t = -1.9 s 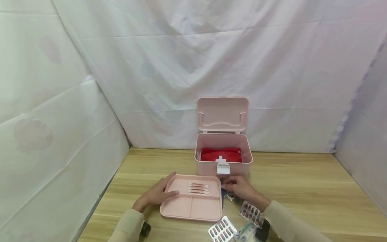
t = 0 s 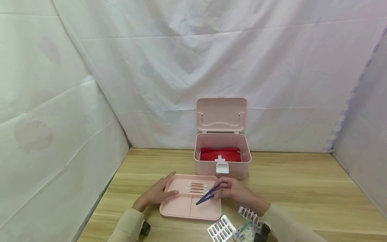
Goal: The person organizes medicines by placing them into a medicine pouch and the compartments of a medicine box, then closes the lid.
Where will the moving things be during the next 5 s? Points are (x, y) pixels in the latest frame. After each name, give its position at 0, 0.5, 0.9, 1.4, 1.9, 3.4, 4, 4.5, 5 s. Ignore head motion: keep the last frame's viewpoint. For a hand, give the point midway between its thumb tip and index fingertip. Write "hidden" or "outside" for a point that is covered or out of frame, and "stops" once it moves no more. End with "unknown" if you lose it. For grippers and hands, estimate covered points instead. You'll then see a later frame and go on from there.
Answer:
blue plastic tweezers: (209, 194) (200, 187) (198, 183) (196, 185) (194, 187) (192, 192) stops
right hand: (215, 193) (204, 188) (202, 185) (200, 188) (199, 191) (222, 188) (236, 185) (236, 190) (234, 192)

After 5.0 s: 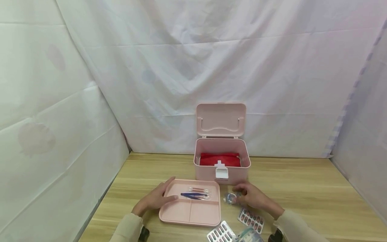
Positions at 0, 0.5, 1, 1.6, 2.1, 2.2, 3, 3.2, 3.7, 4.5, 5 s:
small tape roll in clear wrapper: (232, 198) (232, 198) (234, 198) (234, 197) (227, 194) (224, 195) (196, 195) (193, 192) (190, 186) (189, 190) (188, 191)
right hand: (233, 197) (232, 199) (233, 201) (234, 198) (227, 195) (223, 197) (195, 196) (192, 193) (190, 188) stops

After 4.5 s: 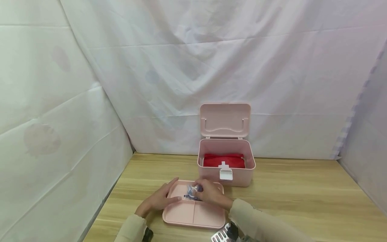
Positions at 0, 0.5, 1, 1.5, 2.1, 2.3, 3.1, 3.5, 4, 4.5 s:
clear packet of adhesive bandages: hidden hidden hidden (254, 239) (254, 239) (254, 239) (251, 237) (252, 235) (248, 227) (245, 213)
right hand: (192, 193) (192, 192) (198, 192) (215, 199) (237, 210) (244, 219) (249, 241) (248, 234) (244, 222) (240, 205)

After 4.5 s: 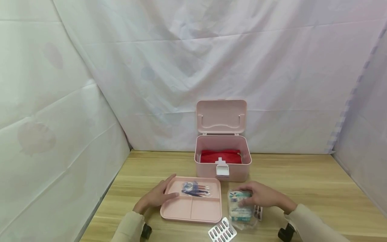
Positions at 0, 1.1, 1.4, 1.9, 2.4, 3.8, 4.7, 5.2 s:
clear packet of adhesive bandages: (241, 208) (217, 204) (212, 203) (205, 202) (204, 206) stops
right hand: (236, 200) (218, 194) (213, 196) (207, 196) (204, 202) (220, 191) (247, 190) (248, 204)

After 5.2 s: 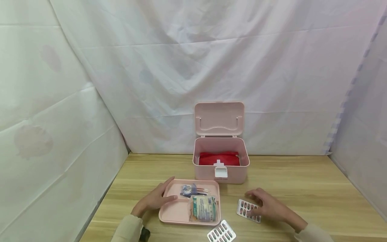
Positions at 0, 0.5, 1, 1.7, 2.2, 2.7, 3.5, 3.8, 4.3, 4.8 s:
silver blister pack of capsules: (249, 211) (249, 211) (250, 210) (250, 207) (251, 206) (251, 204) (247, 202) (238, 204) (214, 206) (193, 203)
right hand: (247, 206) (248, 207) (249, 209) (248, 207) (249, 208) (248, 205) (245, 198) (234, 201) (210, 205) (187, 204)

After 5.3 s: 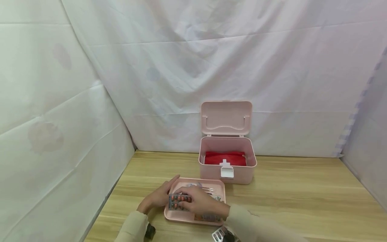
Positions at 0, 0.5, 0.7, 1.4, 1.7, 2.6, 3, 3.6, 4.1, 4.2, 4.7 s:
silver blister pack of capsules: (180, 202) (178, 205) (178, 206) (179, 210) stops
silver blister pack of capsules: (220, 235) (220, 235) (220, 235) (220, 235) (220, 235) (220, 235) (220, 235) (220, 235) (232, 236) (231, 236) (241, 228)
right hand: (175, 202) (172, 206) (173, 208) (173, 211) (175, 210) (180, 203) (195, 201) (221, 207) (224, 219) (224, 220) (232, 218)

